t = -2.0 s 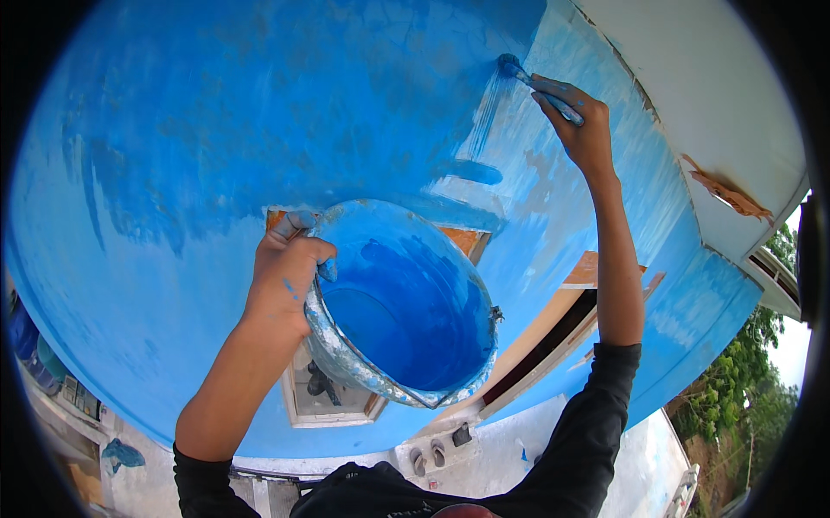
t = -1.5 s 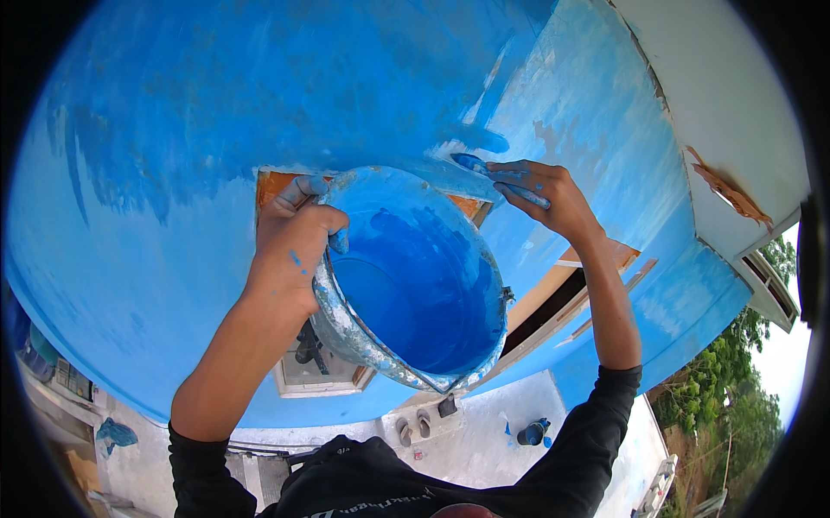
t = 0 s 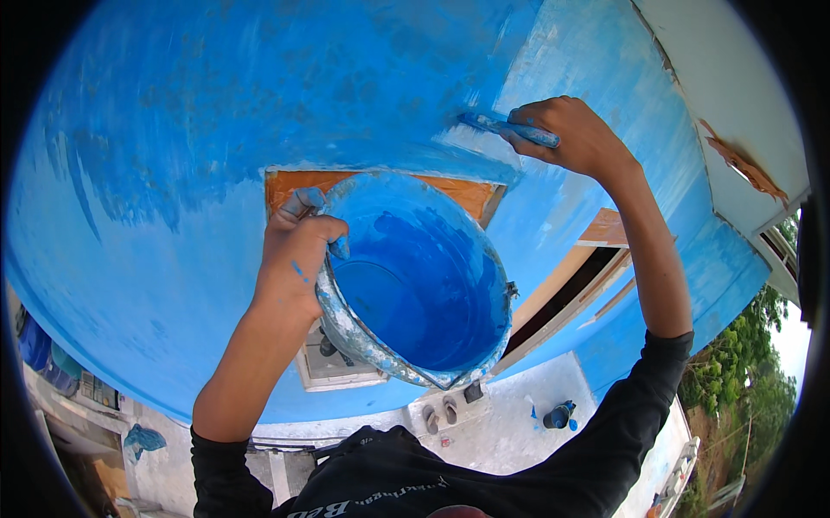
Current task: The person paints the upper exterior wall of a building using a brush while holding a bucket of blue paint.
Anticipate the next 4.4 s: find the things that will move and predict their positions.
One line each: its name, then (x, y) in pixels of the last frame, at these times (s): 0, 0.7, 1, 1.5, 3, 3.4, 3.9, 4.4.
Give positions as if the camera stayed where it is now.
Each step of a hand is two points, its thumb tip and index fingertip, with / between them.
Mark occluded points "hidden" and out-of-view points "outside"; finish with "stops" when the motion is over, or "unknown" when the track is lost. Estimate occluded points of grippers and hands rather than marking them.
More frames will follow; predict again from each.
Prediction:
blue paint bucket: (412, 278) (412, 281) (415, 282) (414, 282) (415, 288) (408, 291) (405, 290) (393, 297)
paintbrush: (507, 129) (484, 137) (520, 81) (517, 91) (534, 108) (521, 146) (547, 148) (578, 179)
left hand: (341, 230)/(335, 202) (340, 230)/(328, 202) (344, 227)/(328, 199) (342, 227)/(327, 201) (332, 245)/(320, 214) (327, 256)/(313, 229) (324, 259)/(307, 229) (311, 270)/(294, 243)
right hand: (511, 138)/(519, 125) (508, 148)/(510, 139) (522, 89)/(534, 80) (522, 102)/(541, 99) (534, 120)/(547, 118) (529, 152)/(526, 162) (543, 148)/(544, 164) (582, 181)/(568, 189)

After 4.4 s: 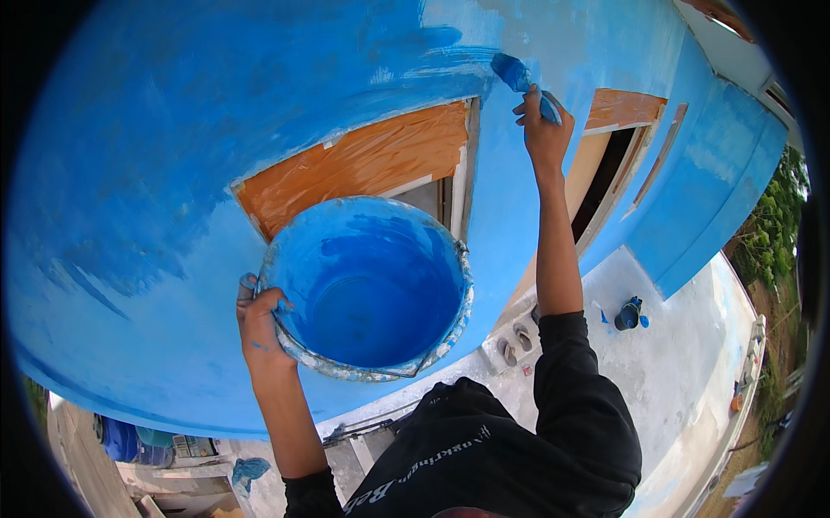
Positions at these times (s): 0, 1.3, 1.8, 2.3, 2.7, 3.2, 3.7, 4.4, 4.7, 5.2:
blue paint bucket: (366, 287) (374, 290) (379, 285) (375, 292) (370, 292) (361, 289) (350, 295) (350, 292) (350, 292) (372, 290)
paintbrush: (527, 87) (508, 87) (409, 112) (520, 85) (417, 101) (410, 100) (470, 90) (466, 79) (545, 77) (518, 76)
left hand: (282, 295)/(261, 278) (294, 298)/(273, 285) (299, 293)/(278, 276) (294, 303)/(273, 286) (293, 305)/(271, 291) (284, 309)/(262, 299) (274, 322)/(251, 313) (275, 319)/(248, 294) (277, 318)/(257, 294) (301, 309)/(279, 298)
right hand: (531, 89)/(521, 102) (511, 87)/(500, 96) (413, 111)/(407, 121) (515, 82)/(507, 95) (424, 97)/(411, 115) (402, 102)/(411, 111) (476, 85)/(462, 101) (472, 78)/(463, 92) (547, 74)/(532, 90) (529, 76)/(514, 88)

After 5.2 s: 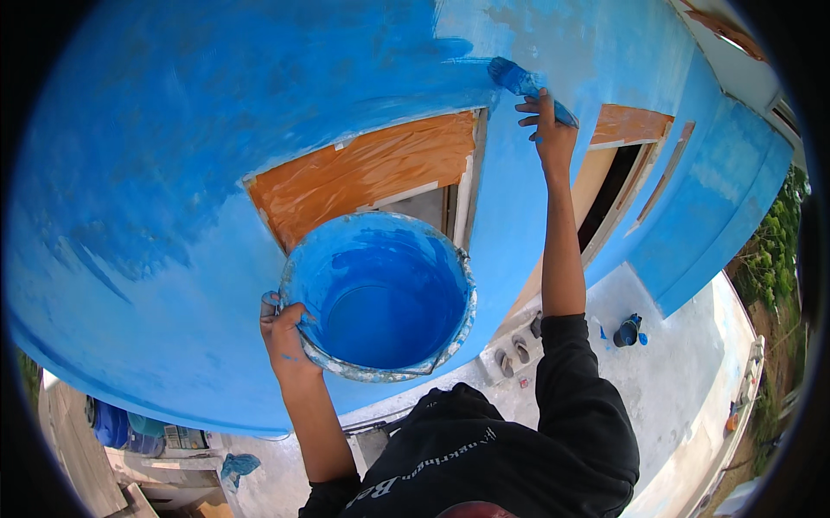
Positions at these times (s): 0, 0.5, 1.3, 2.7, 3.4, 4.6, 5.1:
blue paint bucket: (377, 295) (384, 290) (395, 294) (383, 297) (371, 309) (336, 402) (337, 402)
paintbrush: (532, 91) (516, 103) (512, 124) (519, 119) (498, 177) (332, 392) (333, 396)
left hand: (305, 310)/(283, 298) (312, 301)/(292, 285) (327, 299)/(306, 286) (322, 303)/(306, 289) (321, 316)/(303, 309) (309, 420)/(296, 408) (309, 413)/(297, 404)
right hand: (542, 91)/(527, 102) (515, 111)/(511, 116) (521, 126)/(511, 134) (530, 122)/(517, 132) (515, 170)/(498, 187) (334, 396)/(341, 391) (337, 399)/(340, 393)

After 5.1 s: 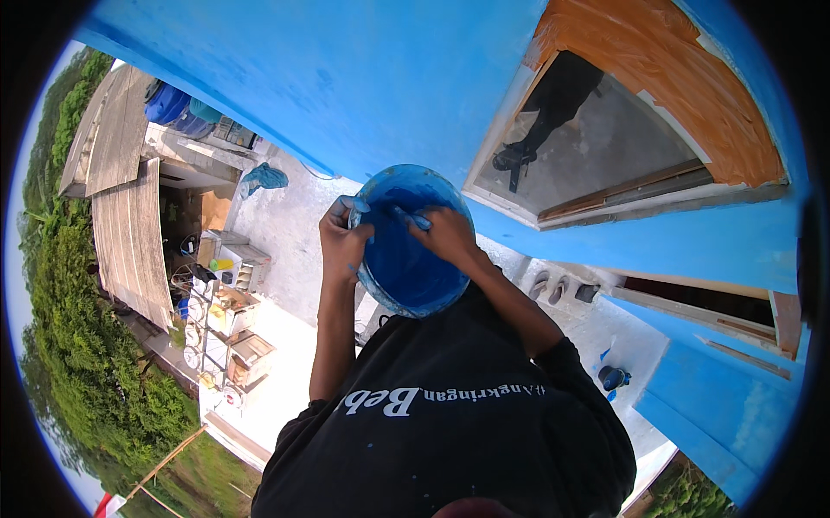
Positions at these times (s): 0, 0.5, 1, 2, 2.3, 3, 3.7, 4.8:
blue paint bucket: (412, 242) (415, 237) (418, 231) (420, 232) (423, 229) (474, 218) (570, 231) (738, 282)
paintbrush: (410, 218) (415, 220) (410, 220) (414, 225) (416, 224) (473, 188) (631, 211) hidden
left hand: (372, 228)/(368, 211) (375, 222)/(372, 207) (375, 214)/(374, 199) (377, 217)/(374, 200) (379, 223)/(374, 205) (416, 205)/(411, 184) (488, 162)/(495, 131) (724, 147)/(739, 102)
right hand: (410, 226)/(418, 219) (413, 221)/(416, 219) (410, 223)/(410, 218) (409, 226)/(410, 228) (415, 220)/(411, 223) (484, 184)/(479, 184) (651, 212)/(632, 205) unknown

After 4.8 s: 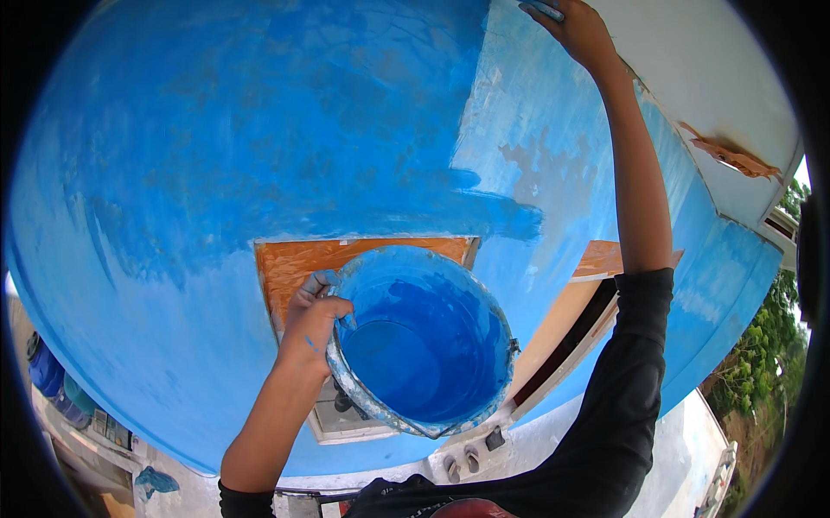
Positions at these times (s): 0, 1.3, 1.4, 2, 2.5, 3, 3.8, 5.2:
blue paint bucket: (419, 341) (415, 317) (412, 318) (399, 317) (412, 318) (397, 316) stops
paintbrush: (538, 8) (520, 48) (518, 16) (495, 172) (538, 28) (497, 171) (478, 188) (511, 96)
left hand: (350, 306)/(343, 281) (339, 273)/(331, 243) (337, 274)/(329, 244) (324, 270)/(324, 242) (341, 266)/(336, 235) (323, 269)/(324, 238) (335, 270)/(331, 236) (329, 278)/(328, 247)
right hand: (533, 8)/outside (529, 50)/(529, 40) (530, 16)/(530, 10) (501, 185)/(499, 172) (543, 42)/(546, 28) (500, 184)/(501, 171) (482, 197)/(483, 183) (515, 110)/(515, 96)

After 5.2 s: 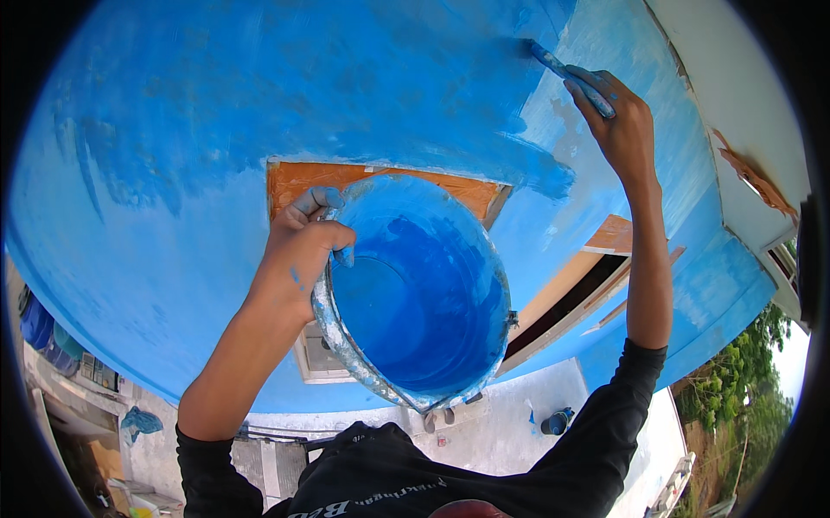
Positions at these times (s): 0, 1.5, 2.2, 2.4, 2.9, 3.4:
blue paint bucket: (412, 291) (418, 295) (414, 298) (404, 298) (358, 339) (325, 381)
paintbrush: (567, 75) (576, 96) (581, 104) (579, 117) (445, 326) (327, 374)
left hand: (345, 241)/(347, 206) (349, 246)/(353, 214) (345, 252)/(342, 221) (331, 257)/(326, 226) (292, 329)/(281, 310) (290, 384)/(279, 372)
right hand: (569, 91)/(570, 76) (584, 110)/(583, 97) (591, 113)/(586, 103) (587, 135)/(586, 120) (455, 340)/(446, 322) (338, 377)/(333, 370)

